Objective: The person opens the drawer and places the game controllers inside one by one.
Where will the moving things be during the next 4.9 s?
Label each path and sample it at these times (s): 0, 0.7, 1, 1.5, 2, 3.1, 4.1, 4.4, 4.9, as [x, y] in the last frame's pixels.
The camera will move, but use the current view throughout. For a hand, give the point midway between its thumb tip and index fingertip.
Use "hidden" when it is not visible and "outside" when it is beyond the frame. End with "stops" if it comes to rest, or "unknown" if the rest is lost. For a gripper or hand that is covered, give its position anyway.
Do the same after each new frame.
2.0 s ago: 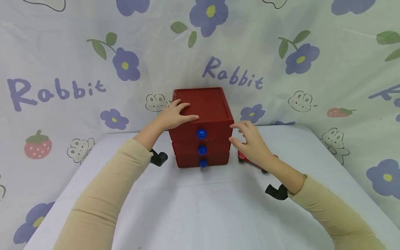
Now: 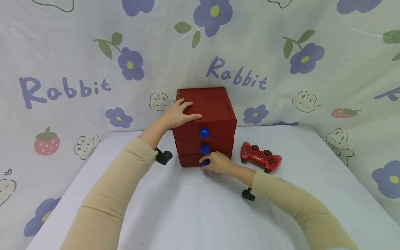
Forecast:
red drawer with blue knob: [205, 160] [205, 166] [206, 168] [206, 170] [206, 171] [207, 172] [207, 177] [207, 180] [208, 183]
right hand: [194, 167] [194, 175] [194, 177] [195, 181] [202, 210] [196, 182] [198, 192] [199, 197] [199, 203]

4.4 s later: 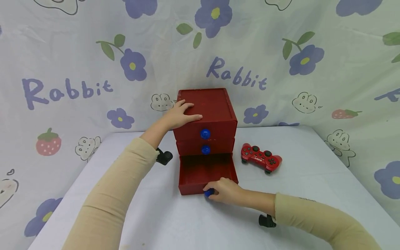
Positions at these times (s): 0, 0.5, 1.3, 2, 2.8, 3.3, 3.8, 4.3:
red drawer with blue knob: [208, 180] [208, 183] [207, 186] [207, 187] [208, 189] stops
right hand: [199, 197] [199, 203] [204, 230] [198, 212] [199, 218] [207, 216] [244, 149] [248, 151]

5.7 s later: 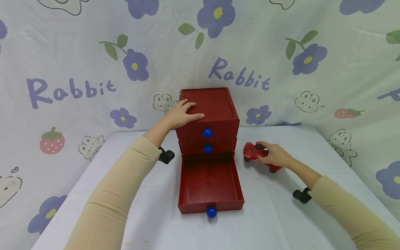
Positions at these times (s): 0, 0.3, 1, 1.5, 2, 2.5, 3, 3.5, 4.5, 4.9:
red game controller: [263, 156] [263, 153] [261, 156] [259, 159] [253, 161] [242, 162] [231, 163] [218, 168] [211, 175] [209, 179]
right hand: [251, 152] [251, 150] [247, 152] [245, 155] [238, 158] [227, 160] [215, 161] [202, 166] [195, 174] [194, 178]

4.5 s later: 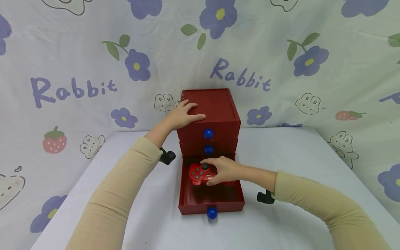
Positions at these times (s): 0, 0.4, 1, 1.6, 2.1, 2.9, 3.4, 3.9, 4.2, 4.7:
right hand: [196, 175] [195, 179] [194, 180] [195, 180] [196, 170] [202, 215] [201, 222] [203, 219] [203, 214] [203, 206]

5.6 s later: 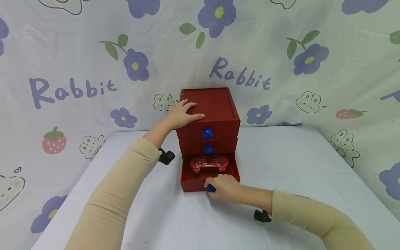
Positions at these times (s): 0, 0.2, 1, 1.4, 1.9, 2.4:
red drawer with blue knob: [210, 179] [209, 177] [208, 171] [209, 167] [208, 162] hidden
right hand: [200, 193] [200, 190] [198, 179] [198, 175] [199, 169] unknown

